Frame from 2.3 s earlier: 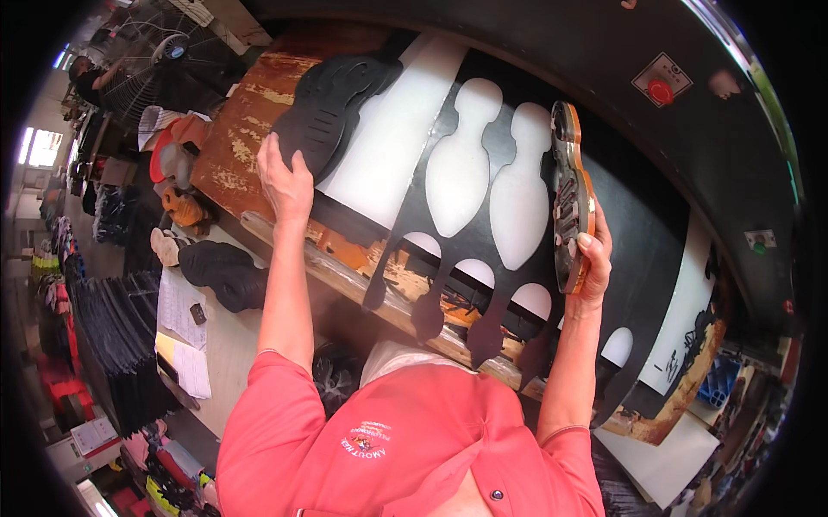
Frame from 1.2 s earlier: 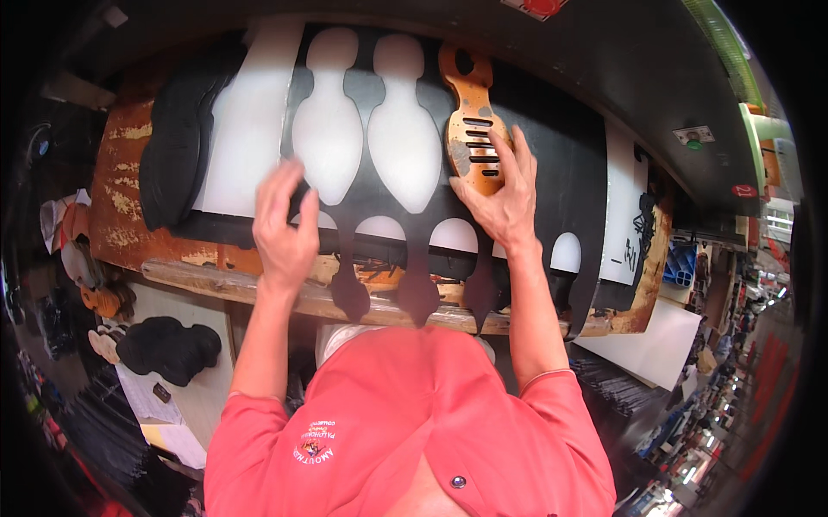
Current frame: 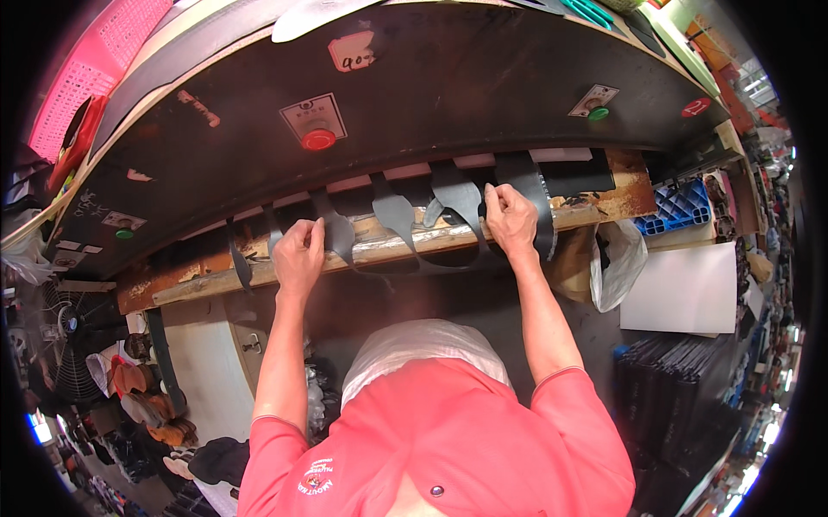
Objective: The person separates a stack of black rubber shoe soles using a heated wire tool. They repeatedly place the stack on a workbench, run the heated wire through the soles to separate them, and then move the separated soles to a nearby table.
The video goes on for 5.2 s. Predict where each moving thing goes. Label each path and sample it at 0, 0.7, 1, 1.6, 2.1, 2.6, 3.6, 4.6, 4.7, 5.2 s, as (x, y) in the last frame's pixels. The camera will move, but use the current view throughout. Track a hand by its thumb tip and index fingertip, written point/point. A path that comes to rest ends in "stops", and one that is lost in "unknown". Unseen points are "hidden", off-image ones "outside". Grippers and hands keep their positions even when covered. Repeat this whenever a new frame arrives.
orange sole-shaped cutting die: hidden hidden (328, 221) (325, 270) (337, 280) (337, 290) (530, 262) (522, 232) (512, 235) (517, 238)
single black slotted rubber sole: hidden hidden hidden hidden (330, 292) (208, 335) hidden hidden hidden hidden
black rubber sheet with cutouts: (401, 213) (379, 211) (377, 225) (383, 233) stops
worn wooden sliding board: (395, 230) (336, 269) (320, 302) (382, 282) stops
left hand: (321, 223)/(315, 230) (316, 265)/(309, 272) (321, 323)/(312, 329) (337, 335)/(319, 320) (357, 340)/(341, 314) (216, 357)/(217, 351) (347, 306)/(340, 296) (367, 297)/(364, 288) (365, 296)/(361, 287) (378, 295)/(373, 285)
right hand: (489, 190)/(496, 205) (466, 228)/(472, 238) (471, 266)/(469, 280) (337, 315)/(333, 284) (351, 324)/(348, 285) (348, 335)/(346, 293) (552, 323)/(537, 260) (527, 278)/(544, 248) (520, 276)/(533, 250) (581, 211)/(584, 200)

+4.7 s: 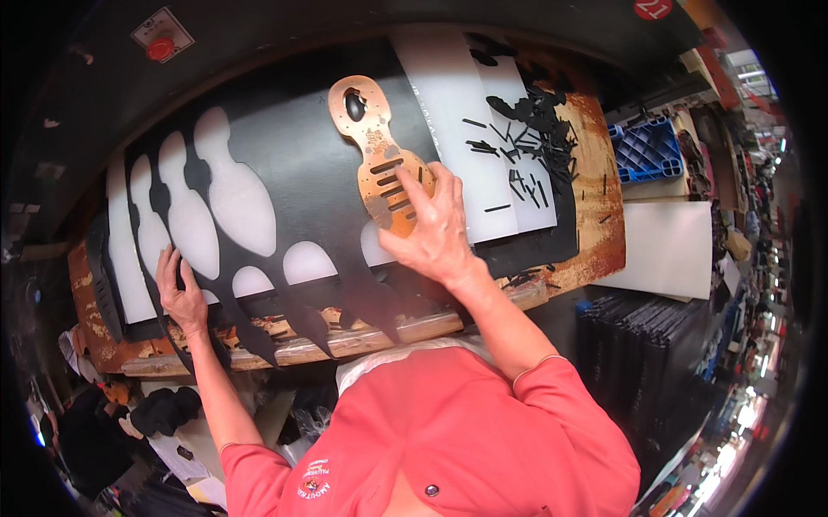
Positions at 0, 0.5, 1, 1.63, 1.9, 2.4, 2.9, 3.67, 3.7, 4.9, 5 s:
orange sole-shaped cutting die: (382, 156) (404, 168) (465, 139) (492, 140) (472, 129) (395, 141) (413, 155) stops
left hand: (181, 262)/(175, 249) (189, 259)/(184, 245) (549, 146)/(540, 116) (581, 148)/(574, 125) (579, 138)/(570, 116) (540, 198)/(522, 173) (365, 497)/(356, 490) (176, 516)/(164, 490) (161, 507)/(152, 479) (45, 334)/(53, 329) (43, 337)/(50, 331)
right hand: (388, 220)/(405, 166) (519, 119)/(522, 102) (660, 119)/(658, 110) (696, 112)/(700, 116) (684, 108)/(689, 107) (697, 161)/(689, 175) outside (179, 511)/(159, 496) (157, 496)/(141, 479) (57, 343)/(48, 325) (57, 342)/(48, 324)

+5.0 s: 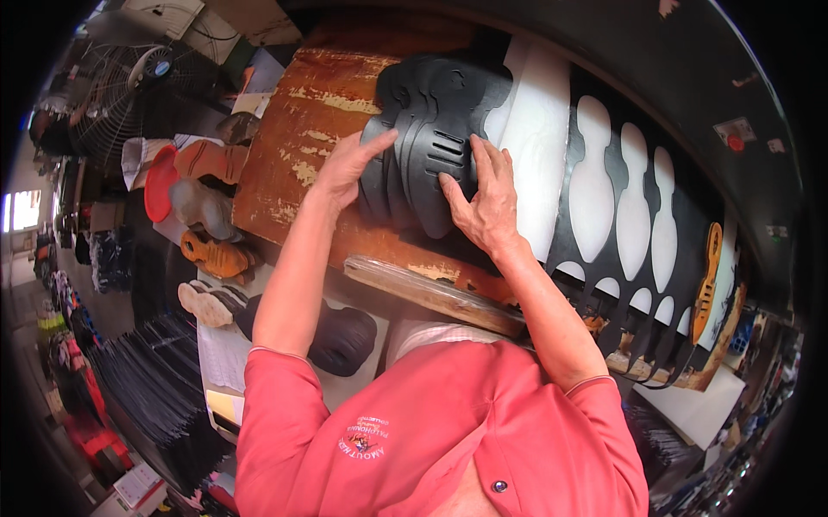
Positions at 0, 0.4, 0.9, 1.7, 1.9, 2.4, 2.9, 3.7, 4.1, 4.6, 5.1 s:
stack of black rubber soles: (431, 140) (439, 131) (479, 105) (549, 206) (547, 201) (550, 198) (534, 171) (544, 187) (539, 189) (544, 184) (552, 186)
left hand: (395, 126)/(405, 134) (460, 151)/(451, 136) (548, 210)/(558, 139) (557, 234)/(602, 181) (544, 229)/(582, 176) (544, 203)/(589, 160) (541, 188)/(571, 131) (536, 190)/(561, 146) (533, 190)/(560, 136) (542, 183)/(571, 129) (544, 183)/(575, 127)
right hand: (446, 178)/(473, 138) (456, 177)/(487, 138) (538, 232)/(593, 181) (598, 248)/(616, 189) (616, 248)/(639, 195) (619, 230)/(649, 204) (581, 197)/(589, 152) (679, 117)/(674, 98) (609, 153)/(598, 142) (649, 203)/(650, 194) (663, 172)/(662, 168)

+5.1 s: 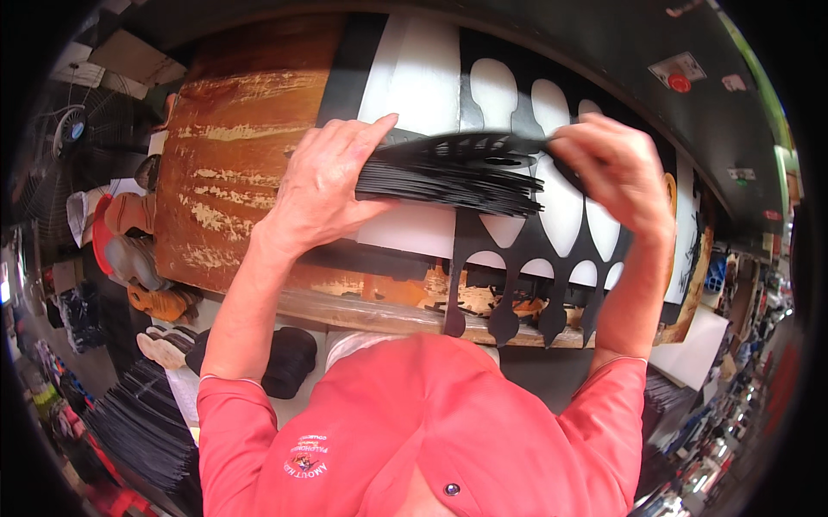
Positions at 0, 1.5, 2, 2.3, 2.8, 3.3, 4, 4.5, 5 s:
stack of black rubber soles: (442, 174) (442, 188) (427, 179) (390, 190) (337, 223) (344, 226) (279, 219) (254, 156) (257, 158)
left hand: (383, 197)/(399, 117) (395, 208)/(408, 135) (386, 203)/(383, 137) (345, 209)/(336, 140) (308, 222)/(283, 182) (294, 209)/(297, 184) (238, 210)/(235, 200) (228, 164)/(231, 139) (250, 167)/(246, 146)
right hand: (559, 145)/(559, 138) (477, 238)/(520, 137) (448, 217)/(491, 138) (451, 232)/(467, 165) (419, 250)/(396, 186) (393, 267)/(406, 201) (349, 292)/(320, 240) (232, 201)/(272, 169) (245, 213)/(264, 161)

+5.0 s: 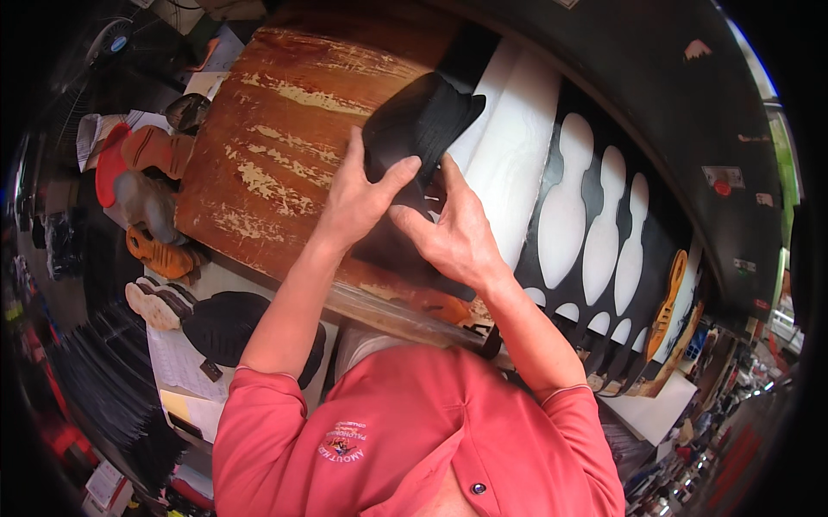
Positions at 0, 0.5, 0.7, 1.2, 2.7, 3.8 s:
stack of black rubber soles: (414, 149) (399, 126) (411, 141) (429, 154) (431, 166) hidden
left hand: (407, 156)/(382, 125) (391, 157)/(357, 114) (382, 167)/(352, 118) (419, 194)/(391, 127) (476, 157)/(461, 102) unknown
right hand: (398, 207)/(421, 154) (384, 214)/(436, 143) (387, 208)/(437, 147) (439, 222)/(469, 179) (530, 208)/(536, 191) (531, 207)/(536, 194)

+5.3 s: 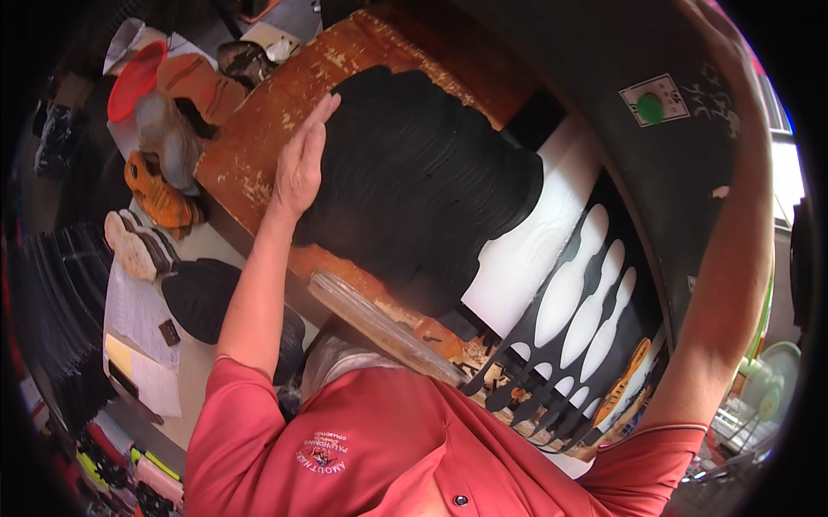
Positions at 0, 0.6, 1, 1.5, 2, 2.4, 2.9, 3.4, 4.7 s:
stack of black rubber soles: (414, 187) (364, 197) (401, 219) (431, 236) (414, 215) (430, 216) (452, 215) (456, 216) (463, 212)
green-handled wand tool with hose: hidden (732, 211) (436, 423) (530, 370) (526, 297) (550, 302) (565, 300) (584, 299) (594, 309)
left hand: (316, 125)/(328, 99) (255, 134)/(284, 108) (299, 145)/(314, 124) (326, 158)/(346, 130) (335, 143)/(338, 111) (373, 160)/(356, 115) (411, 177)/(396, 115) (425, 179)/(413, 112) (435, 177)/(426, 115)
right hand: (682, 36)/(682, 29) (709, 223)/(710, 222) (468, 428)/(465, 413) (536, 384)/(547, 380) (516, 311)/(532, 313) (538, 319)/(552, 316) (576, 314)/(583, 302) (587, 316)/(591, 300) (590, 326)/(592, 315)

